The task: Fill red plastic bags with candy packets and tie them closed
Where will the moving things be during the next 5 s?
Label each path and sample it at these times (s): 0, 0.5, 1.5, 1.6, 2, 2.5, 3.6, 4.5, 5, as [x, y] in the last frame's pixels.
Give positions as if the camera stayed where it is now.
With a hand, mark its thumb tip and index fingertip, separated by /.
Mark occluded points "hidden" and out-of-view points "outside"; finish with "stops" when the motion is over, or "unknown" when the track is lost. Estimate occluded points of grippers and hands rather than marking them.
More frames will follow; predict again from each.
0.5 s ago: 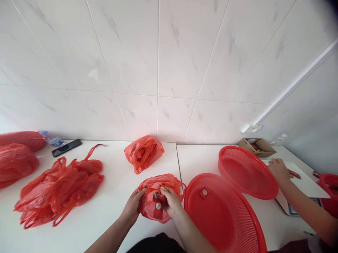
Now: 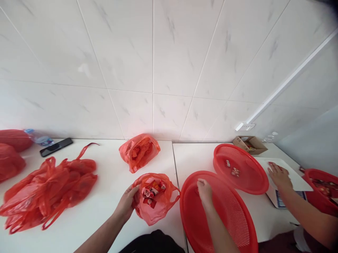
red plastic bag: [155, 198] [153, 199] [151, 186] [150, 186] [149, 189] [147, 201] [147, 200] [145, 208] [150, 210]
handful of candy packets: [152, 192] [151, 193] [149, 190] [150, 188] [147, 190] [140, 204] hidden hidden hidden
left hand: [141, 185]/[142, 185] [139, 186]/[140, 186] [134, 179]/[134, 172] [133, 178]/[133, 170] [118, 182]/[119, 180] [111, 196]/[117, 183] [132, 188]/[138, 191] [138, 186]/[144, 196] [156, 214]/[152, 183]

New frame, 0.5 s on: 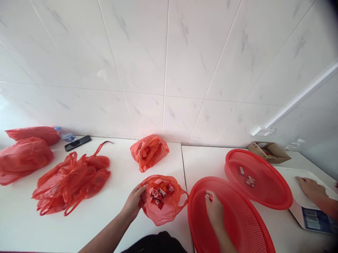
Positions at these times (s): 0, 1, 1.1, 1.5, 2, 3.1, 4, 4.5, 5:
red plastic bag: [162, 200] [160, 187] [160, 186] [158, 189] [156, 201] [155, 200] [154, 208] [158, 210] [155, 211]
handful of candy packets: [160, 193] [158, 190] [159, 188] [156, 190] [149, 203] hidden hidden hidden hidden
left hand: [149, 185]/[149, 185] [144, 178]/[144, 171] [143, 177]/[144, 169] [129, 180]/[130, 178] [124, 192]/[129, 180] [142, 186]/[147, 189] [148, 185]/[153, 195] [165, 215]/[162, 183] [154, 185]/[160, 194]
right hand: [206, 192]/[205, 192] [189, 180]/[189, 185] [191, 180]/[192, 182] [193, 190]/[192, 180] [192, 194]/[190, 189] [174, 196]/[174, 184] [161, 197]/[163, 186] [160, 193]/[161, 198] [175, 189]/[160, 206]

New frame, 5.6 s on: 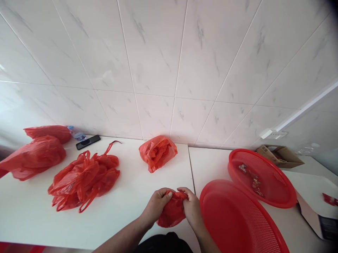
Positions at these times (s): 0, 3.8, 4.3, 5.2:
red bag stuffed with spare bags: [158, 153] [158, 153] [157, 152] [164, 165]
left hand: [175, 191]/[178, 196] [135, 159]/[135, 153] [159, 166]/[161, 160] [161, 175]/[168, 170]

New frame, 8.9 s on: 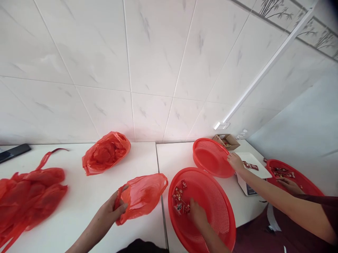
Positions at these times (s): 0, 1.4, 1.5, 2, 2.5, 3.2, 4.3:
red plastic bag: [142, 196] [142, 193] [137, 192] [136, 188] [136, 189] [131, 190] [125, 186]
handful of candy packets: [179, 200] [137, 189] [133, 191] [130, 186] [125, 188] [107, 194] hidden
left hand: [128, 201]/[127, 186] [122, 213]/[129, 191] [122, 213]/[128, 191] [120, 211]/[127, 190] [114, 216]/[123, 192] [107, 223]/[120, 191] [86, 200]/[93, 197]

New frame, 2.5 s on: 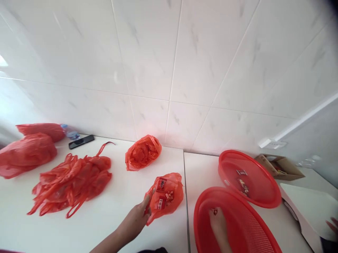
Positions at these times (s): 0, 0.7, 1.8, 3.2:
red plastic bag: [165, 195] [161, 195] [158, 190] [156, 228]
left hand: [145, 216]/[154, 194] [139, 220]/[151, 192] [127, 193]/[132, 191] [155, 204]/[156, 205]
right hand: [217, 200]/[215, 203] [176, 188]/[183, 179] [183, 196]/[185, 202] [167, 196]/[158, 202]

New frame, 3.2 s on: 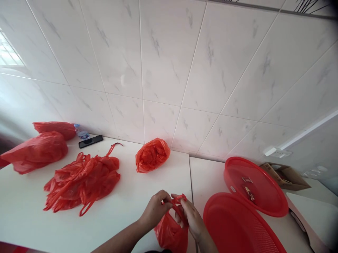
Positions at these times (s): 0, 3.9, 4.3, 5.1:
red plastic bag: hidden [149, 146] [175, 176] [171, 226]
small crumpled red plastic bag: hidden hidden [166, 181] [190, 199]
left hand: [169, 205]/[170, 206] [147, 149]/[148, 149] [165, 173]/[166, 172] [147, 177]/[137, 172]

